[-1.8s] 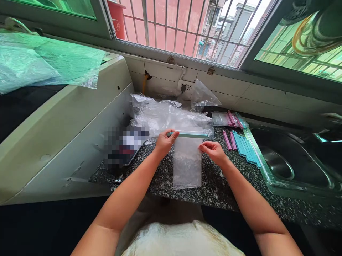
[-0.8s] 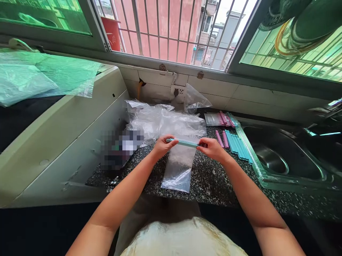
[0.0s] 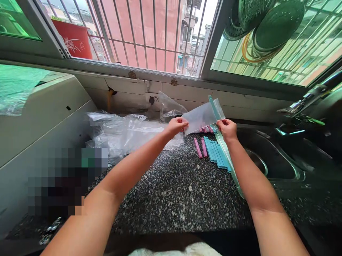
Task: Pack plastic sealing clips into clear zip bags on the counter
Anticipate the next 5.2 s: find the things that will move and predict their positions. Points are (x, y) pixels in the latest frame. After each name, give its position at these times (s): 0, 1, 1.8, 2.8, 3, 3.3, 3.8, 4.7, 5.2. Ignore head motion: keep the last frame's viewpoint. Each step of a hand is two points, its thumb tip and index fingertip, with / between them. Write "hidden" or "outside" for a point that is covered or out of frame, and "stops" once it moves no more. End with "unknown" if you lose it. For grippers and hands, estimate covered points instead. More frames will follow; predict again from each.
small clear plastic bag: (202, 117) (195, 122) (183, 127) stops
teal sealing clip: (215, 110) (208, 123) stops
large clear zip bag: (170, 107) (170, 107) (164, 105) (163, 154) (162, 160) (159, 158) (154, 159) (153, 162) (155, 158)
left hand: (188, 122)/(187, 123) (187, 120)/(187, 121) (159, 115)/(158, 113) (126, 152)/(134, 155) (128, 160)/(132, 163) (126, 159)/(127, 163) (124, 157)/(122, 164) (119, 158)/(123, 163) (123, 164)/(128, 164)
right hand: (216, 119)/(218, 122) (212, 124)/(215, 126) (174, 104)/(173, 105) (185, 140)/(183, 143) (182, 147)/(180, 149) (181, 146)/(181, 147) (184, 148)/(182, 145) (169, 137)/(171, 139) (170, 133)/(174, 135)

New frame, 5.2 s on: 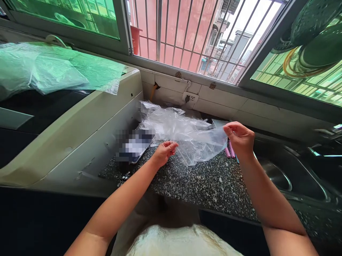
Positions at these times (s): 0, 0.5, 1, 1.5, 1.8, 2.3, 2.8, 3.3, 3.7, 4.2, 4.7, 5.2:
large clear zip bag: (201, 145) (201, 142) (203, 145) (204, 141) (205, 139) (202, 143) (197, 148) (198, 147) (198, 147) (200, 141) (205, 139) (207, 139)
left hand: (178, 144)/(177, 146) (177, 143)/(176, 146) (174, 141)/(175, 145) (180, 148)/(179, 150) (179, 146)/(177, 149) (177, 144)/(176, 147) (176, 143)/(175, 146) (175, 142)/(174, 144) (173, 141)/(171, 143) (181, 148)/(180, 148) (183, 151)/(182, 155) (183, 151)/(179, 155)
right hand: (224, 126)/(224, 129) (229, 125)/(230, 127) (227, 124)/(227, 127) (229, 119)/(230, 120) (232, 118)/(232, 120) (226, 123)/(226, 124) (219, 149)/(217, 147) (219, 150)/(219, 152) (222, 148)/(222, 150) (222, 141)/(222, 144) (227, 139)/(227, 141) (229, 139)/(229, 141)

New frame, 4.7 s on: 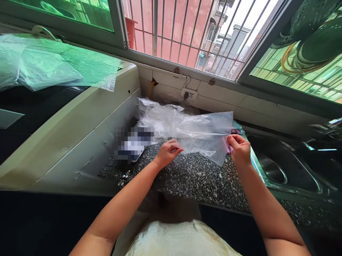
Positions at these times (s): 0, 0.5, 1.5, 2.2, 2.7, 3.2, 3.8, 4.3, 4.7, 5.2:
large clear zip bag: (205, 136) (207, 136) (201, 134) (204, 137) (202, 142) (202, 148) (202, 148) (201, 147) (198, 148) (197, 150)
left hand: (184, 148)/(183, 152) (183, 148)/(179, 153) (182, 147)/(178, 151) (188, 158)/(185, 147) (183, 144)/(184, 146) (186, 151)/(186, 154) (196, 155)/(197, 157) (194, 155)/(196, 156) (200, 161)/(201, 162) (199, 164)/(199, 165)
right hand: (227, 136)/(228, 138) (229, 135)/(229, 137) (229, 149)/(231, 155) (235, 144)/(234, 149) (234, 146)/(233, 151) (240, 150)/(240, 155) (236, 152)/(235, 152) (230, 153)/(228, 154) (223, 156)/(225, 152) (216, 157)/(215, 159)

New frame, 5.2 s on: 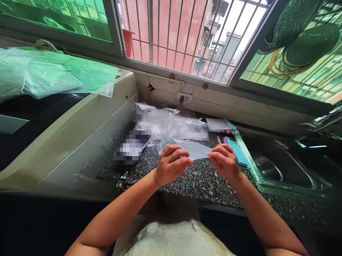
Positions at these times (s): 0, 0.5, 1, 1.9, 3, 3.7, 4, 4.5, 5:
large clear zip bag: (190, 149) (188, 149) (187, 150) (186, 149) (188, 150) (195, 144) (204, 141) (206, 144) (215, 142)
left hand: (191, 161)/(191, 162) (190, 162)/(190, 163) (188, 162)/(188, 164) (190, 163)/(188, 164) (188, 160)/(189, 159) (196, 147)/(195, 146) (206, 123)/(203, 125) (208, 123)/(205, 126) (225, 116)/(221, 120)
right hand: (209, 155)/(208, 157) (208, 155)/(207, 157) (206, 154)/(205, 155) (199, 156)/(198, 157) (198, 156)/(196, 157) (201, 147)/(199, 148) (211, 122)/(211, 127) (212, 121)/(212, 125) (235, 112)/(232, 118)

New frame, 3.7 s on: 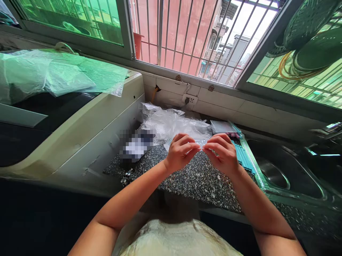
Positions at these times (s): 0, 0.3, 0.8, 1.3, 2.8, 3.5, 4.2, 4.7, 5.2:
large clear zip bag: (199, 144) (208, 142) (210, 145) (220, 144) (188, 179) (188, 179) (188, 180) (189, 180) (189, 176)
left hand: (200, 148)/(199, 147) (211, 125)/(208, 127) (213, 125)/(210, 128) (231, 118)/(227, 122) (190, 149)/(188, 151) (190, 149)/(188, 152) (191, 151)/(189, 153) (191, 150)/(189, 153) (190, 149)/(188, 151)
right hand: (205, 148)/(203, 149) (216, 124)/(216, 128) (217, 123)/(217, 127) (241, 114)/(238, 120) (199, 144)/(200, 147) (199, 145)/(200, 148) (197, 147)/(199, 150) (198, 147)/(199, 150) (200, 145)/(202, 148)

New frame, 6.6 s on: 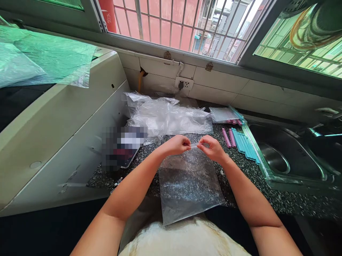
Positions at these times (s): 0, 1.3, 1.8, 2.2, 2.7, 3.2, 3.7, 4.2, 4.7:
large clear zip bag: (191, 180) (191, 177) (190, 176) (192, 173) (191, 174) (191, 174) (194, 174) stops

